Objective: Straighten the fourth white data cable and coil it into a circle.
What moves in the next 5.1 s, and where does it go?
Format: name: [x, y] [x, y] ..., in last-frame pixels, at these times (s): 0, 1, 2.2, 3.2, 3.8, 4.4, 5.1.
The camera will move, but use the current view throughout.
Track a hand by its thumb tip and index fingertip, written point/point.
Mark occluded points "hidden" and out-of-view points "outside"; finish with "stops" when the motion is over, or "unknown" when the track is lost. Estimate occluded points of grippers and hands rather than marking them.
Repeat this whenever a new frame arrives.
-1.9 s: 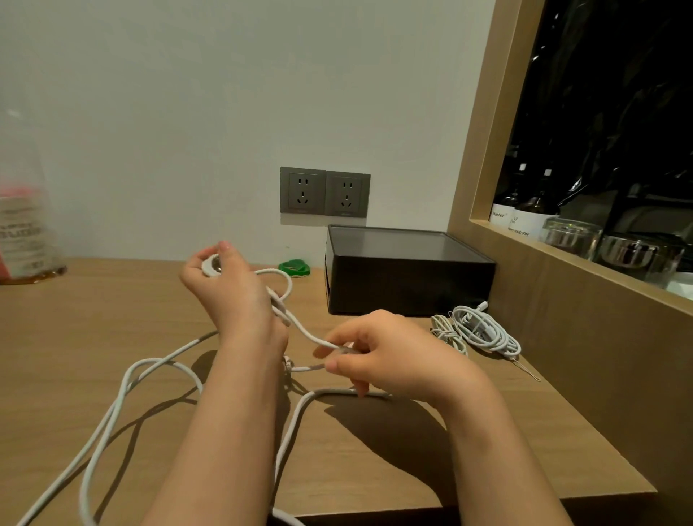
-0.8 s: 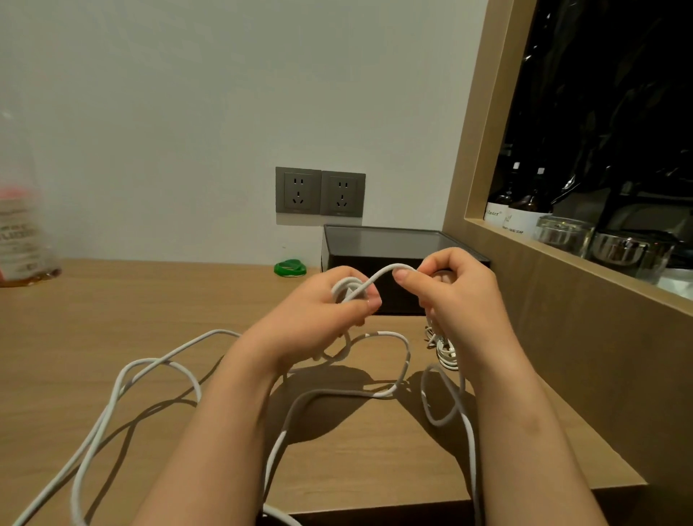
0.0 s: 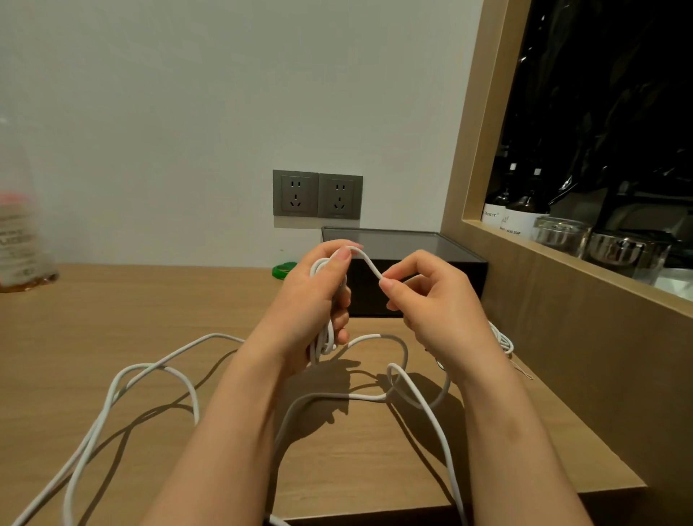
long white data cable: [324, 309] [273, 299] [312, 272] [232, 258] [360, 304] [369, 355] [331, 384]
left hand: [348, 244]/[366, 244] [217, 245]/[240, 249] [317, 257]/[278, 226] [244, 245]/[205, 227] [414, 321]/[381, 294] [406, 315]/[424, 331] [366, 340]/[377, 353]
right hand: [379, 273]/[379, 277] [313, 328]/[306, 292] [327, 304]/[318, 287] [364, 315]/[358, 320] [387, 274]/[407, 283] [455, 299]/[460, 309] [428, 379]/[426, 390]

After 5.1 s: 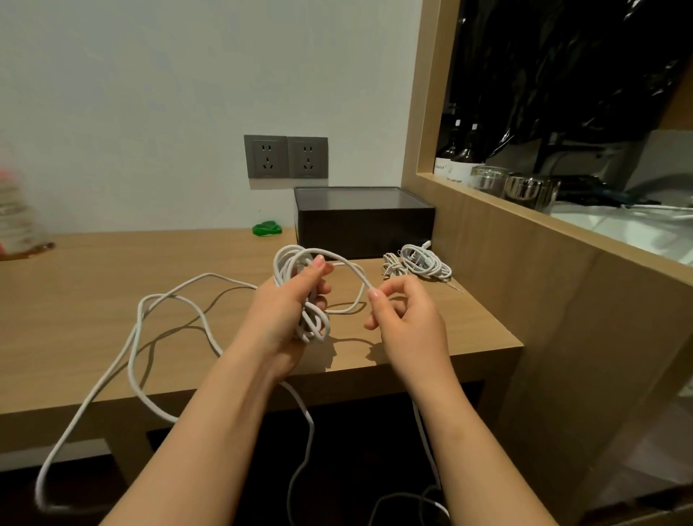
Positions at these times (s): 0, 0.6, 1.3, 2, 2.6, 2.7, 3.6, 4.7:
long white data cable: [303, 291] [284, 285] [230, 253] [305, 297] [327, 302] [335, 311] [306, 286] [241, 284]
left hand: [326, 258]/[335, 268] [309, 259]/[312, 272] [248, 233]/[235, 237] [356, 329]/[313, 263] [357, 328]/[346, 279] [361, 348]/[353, 288] [328, 307]/[339, 276] [269, 250]/[271, 265]
right hand: [371, 282]/[370, 289] [326, 312]/[312, 306] [314, 343]/[302, 343] [353, 294]/[360, 298] [361, 276]/[370, 281] [359, 275]/[368, 282] [364, 264]/[364, 274] [331, 293]/[319, 284]

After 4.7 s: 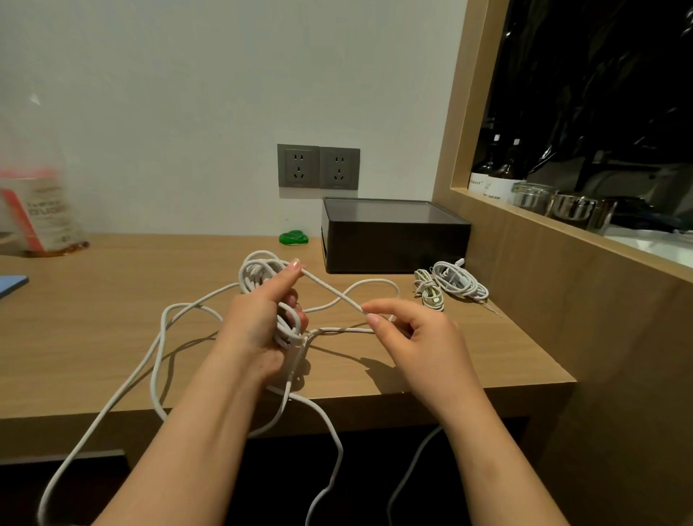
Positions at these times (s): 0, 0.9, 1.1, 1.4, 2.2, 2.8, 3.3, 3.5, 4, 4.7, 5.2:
long white data cable: [273, 295] [262, 285] [229, 262] [283, 266] [358, 307] [367, 330] [340, 321] [329, 308] [303, 295] [287, 278] [331, 264]
left hand: [304, 261]/[304, 277] [262, 248]/[276, 265] [249, 244]/[244, 253] [287, 262]/[265, 256] [379, 317]/[361, 271] [386, 353]/[384, 321] [365, 286]/[378, 307] [343, 258]/[364, 275] [304, 249]/[328, 267] [269, 235]/[303, 261] [347, 258]/[316, 234]
right hand: [367, 311]/[354, 299] [334, 351]/[328, 365] [338, 363]/[334, 375] [351, 337]/[341, 339] [396, 303]/[401, 307] [402, 294]/[411, 303] [407, 289]/[416, 295] [389, 295]/[389, 301] [371, 319]/[370, 322] [346, 336]/[336, 339] [376, 320]/[365, 323]

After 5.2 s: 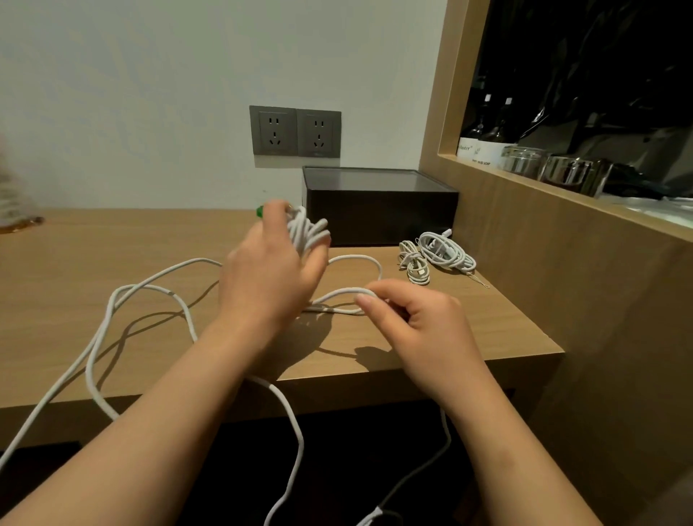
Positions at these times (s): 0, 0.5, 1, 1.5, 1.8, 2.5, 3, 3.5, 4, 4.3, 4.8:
long white data cable: [304, 233] [333, 285] [357, 299] [311, 277] [299, 267] [283, 267] [250, 245] [242, 218] [293, 248] [331, 275] [359, 305]
left hand: [323, 227]/[288, 202] [372, 330]/[345, 248] [372, 325]/[378, 279] [345, 243]/[344, 252] [351, 246]/[337, 241] [307, 222]/[317, 238] [249, 203]/[265, 225] [256, 212]/[211, 196] [336, 260]/[287, 214] [373, 320]/[334, 233] [379, 335]/[376, 275]
right hand: [354, 294]/[343, 298] [364, 282]/[374, 289] [379, 269]/[381, 273] [405, 260]/[407, 264] [387, 266]/[384, 269] [337, 290]/[330, 283] [320, 309]/[306, 299] [319, 326]/[314, 330] [379, 275]/[377, 286] [392, 264]/[381, 261] [415, 254]/[411, 250]

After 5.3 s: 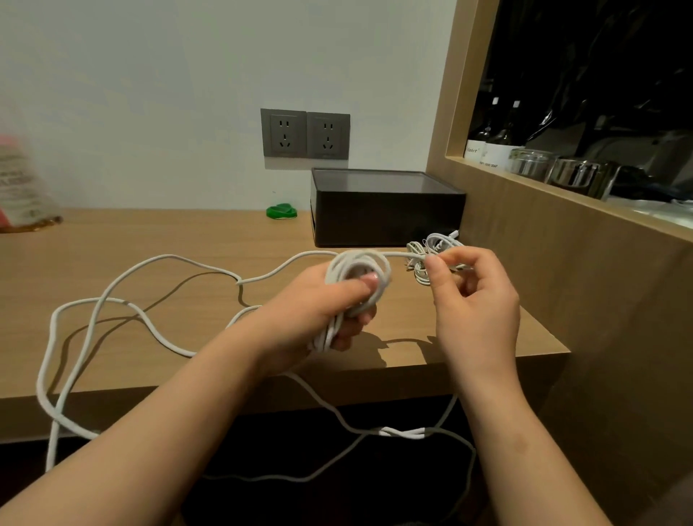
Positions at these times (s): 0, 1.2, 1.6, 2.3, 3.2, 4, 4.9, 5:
long white data cable: [351, 287] [302, 271] [281, 223] [309, 196] [337, 210] [342, 228] [305, 159] [309, 183]
left hand: [380, 282]/[391, 284] [329, 232]/[340, 240] [279, 185]/[293, 201] [321, 197]/[302, 191] [356, 247]/[321, 178] [359, 183]/[373, 224] [302, 107]/[342, 146] [302, 140]/[347, 168]
right hand: [428, 252]/[431, 259] [357, 285]/[353, 298] [371, 283]/[371, 313] [391, 252]/[382, 264] [370, 191]/[365, 192] [389, 186]/[381, 226] [454, 254]/[444, 259] [416, 245]/[396, 245]

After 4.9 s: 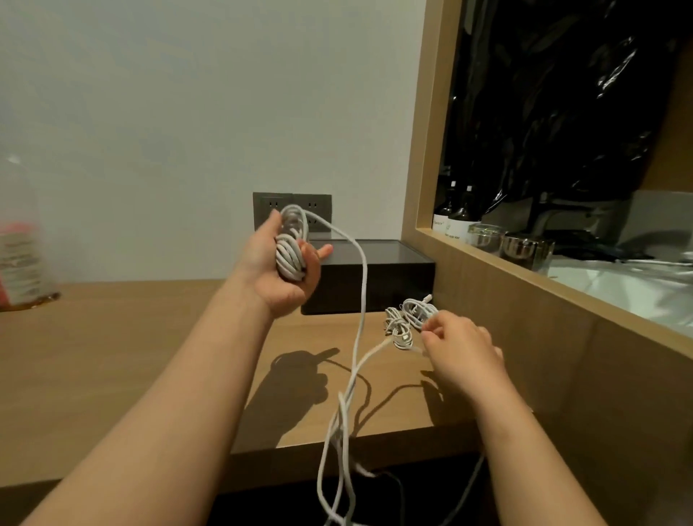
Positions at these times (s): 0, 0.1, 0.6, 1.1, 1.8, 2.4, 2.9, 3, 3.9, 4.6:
long white data cable: [290, 247] [294, 266] [253, 260] [295, 324] [286, 279] [286, 277] [289, 301] [289, 301] [271, 290] [267, 286]
left hand: [288, 210]/[322, 235] [288, 233]/[327, 252] [263, 222]/[274, 240] [322, 302]/[329, 302] [301, 252]/[299, 264] [310, 276]/[295, 268] [314, 295]/[311, 292] [314, 297]/[311, 294] [279, 253]/[297, 266] [258, 255]/[278, 268]
right hand: [422, 324]/[415, 327] [387, 319]/[371, 318] [362, 321]/[355, 346] [392, 256]/[375, 271] [313, 391]/[319, 408] [425, 276]/[429, 253] [326, 285]/[327, 253] [335, 280]/[328, 269] [330, 279]/[328, 282] [309, 308]/[306, 308]

